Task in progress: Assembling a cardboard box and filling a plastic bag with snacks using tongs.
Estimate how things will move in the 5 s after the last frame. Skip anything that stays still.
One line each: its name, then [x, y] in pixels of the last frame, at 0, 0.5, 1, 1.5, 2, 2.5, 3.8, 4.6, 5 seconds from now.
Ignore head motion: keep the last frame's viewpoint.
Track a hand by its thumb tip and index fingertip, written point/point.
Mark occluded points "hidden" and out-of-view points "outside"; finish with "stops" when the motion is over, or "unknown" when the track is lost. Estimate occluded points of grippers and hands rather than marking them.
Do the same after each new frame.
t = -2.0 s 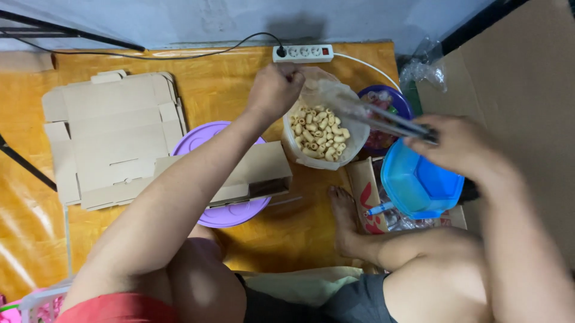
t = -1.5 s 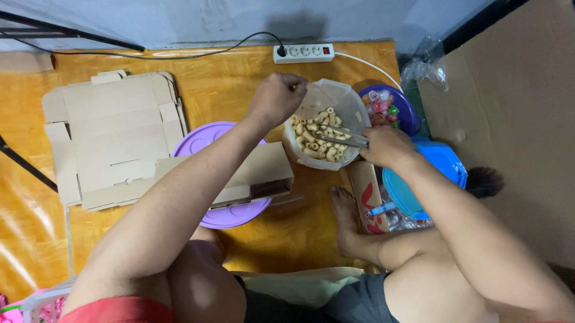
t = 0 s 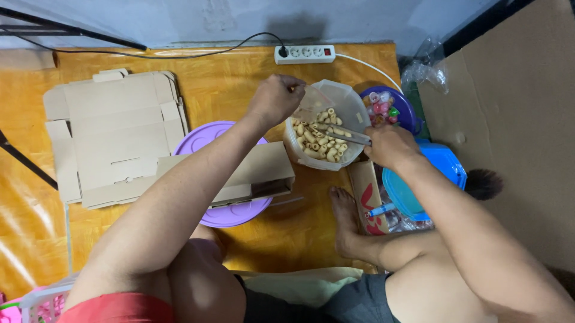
metal tongs: [343, 134] [384, 107] [395, 117] [396, 116] [359, 143] [349, 144] [404, 120] [362, 36] [368, 26]
small clear plastic snack bag: [311, 101] [306, 101] [303, 101] [304, 101] [306, 99] [308, 99] [311, 103] [362, 118] [359, 120]
left hand: [301, 87]/[305, 84] [295, 84]/[302, 85] [292, 81]/[299, 83] [297, 83]/[303, 84] [296, 81]/[300, 78] [299, 83]/[303, 80] [304, 84]/[310, 83] [362, 101]/[364, 97] [361, 141]/[348, 117]
right hand: [366, 149]/[366, 136] [411, 129]/[409, 115] [433, 147]/[430, 126] [432, 144]/[429, 123] [380, 152]/[381, 139] [372, 156]/[371, 141] [442, 150]/[441, 124] [378, 101]/[380, 107] [376, 100]/[380, 103]

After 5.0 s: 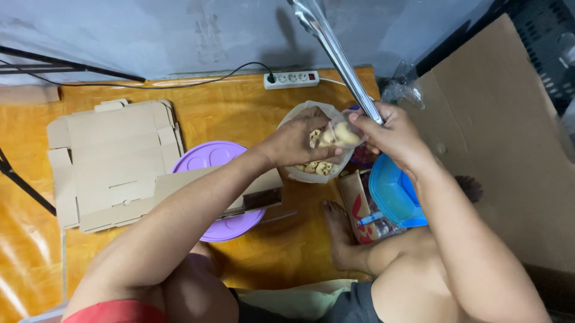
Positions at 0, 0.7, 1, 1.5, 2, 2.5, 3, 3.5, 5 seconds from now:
metal tongs: [336, 56] [338, 58] [339, 59] [335, 63] [323, 68] [382, 55] [384, 55] [383, 59] [360, 91]
small clear plastic snack bag: [336, 135] [337, 128] [337, 127] [335, 132] [330, 137] [319, 116] [322, 120] [317, 120] [207, 211]
left hand: [339, 153]/[327, 132] [337, 150]/[339, 111] [338, 149]/[342, 113] [340, 141]/[342, 117] [337, 132]/[343, 113] [322, 114]/[322, 94] [321, 99]/[325, 98] [310, 89]/[309, 87] [166, 216]/[166, 219]
right hand: [349, 116]/[353, 119] [355, 113]/[357, 116] [357, 113]/[359, 115] [357, 120]/[356, 119] [354, 122]/[354, 123] [359, 99]/[369, 112] [357, 105]/[372, 110] [354, 106]/[370, 109] [346, 141]/[359, 149]

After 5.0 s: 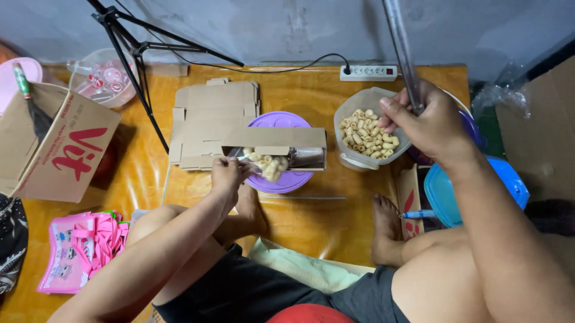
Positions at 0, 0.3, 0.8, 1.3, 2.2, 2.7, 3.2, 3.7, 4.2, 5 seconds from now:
metal tongs: [402, 52] [402, 53] [548, 56] [543, 150] [570, 121] [446, 89] [418, 94] [415, 87] [409, 94] [508, 190]
blue hexagonal lid: [474, 190] [474, 190] [474, 190] [473, 192] [467, 150] [380, 119] [364, 116] [359, 111] [355, 113] [339, 103]
left hand: [232, 157]/[232, 160] [229, 154]/[229, 157] [251, 157]/[250, 163] [237, 192]/[243, 190] [259, 206]/[264, 199] [268, 210]/[267, 201] [280, 210]/[280, 202] [284, 209]/[281, 203] [283, 213]/[283, 203] [239, 185]/[242, 180]
right hand: [383, 101]/[396, 110] [388, 98]/[404, 103] [506, 71]/[518, 83] [503, 182]/[527, 194] [514, 164]/[526, 173] [416, 125]/[429, 132] [400, 121]/[425, 129] [404, 120]/[418, 129] [397, 123]/[421, 132] [477, 222]/[477, 218]

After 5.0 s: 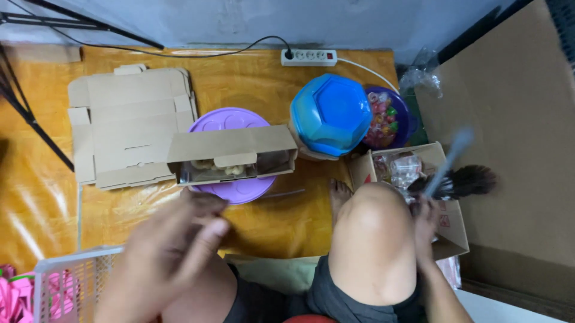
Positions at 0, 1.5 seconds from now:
left hand: [222, 229]/[221, 220] [116, 174]/[133, 174]
right hand: [425, 199]/[423, 195] [332, 121]/[339, 100]

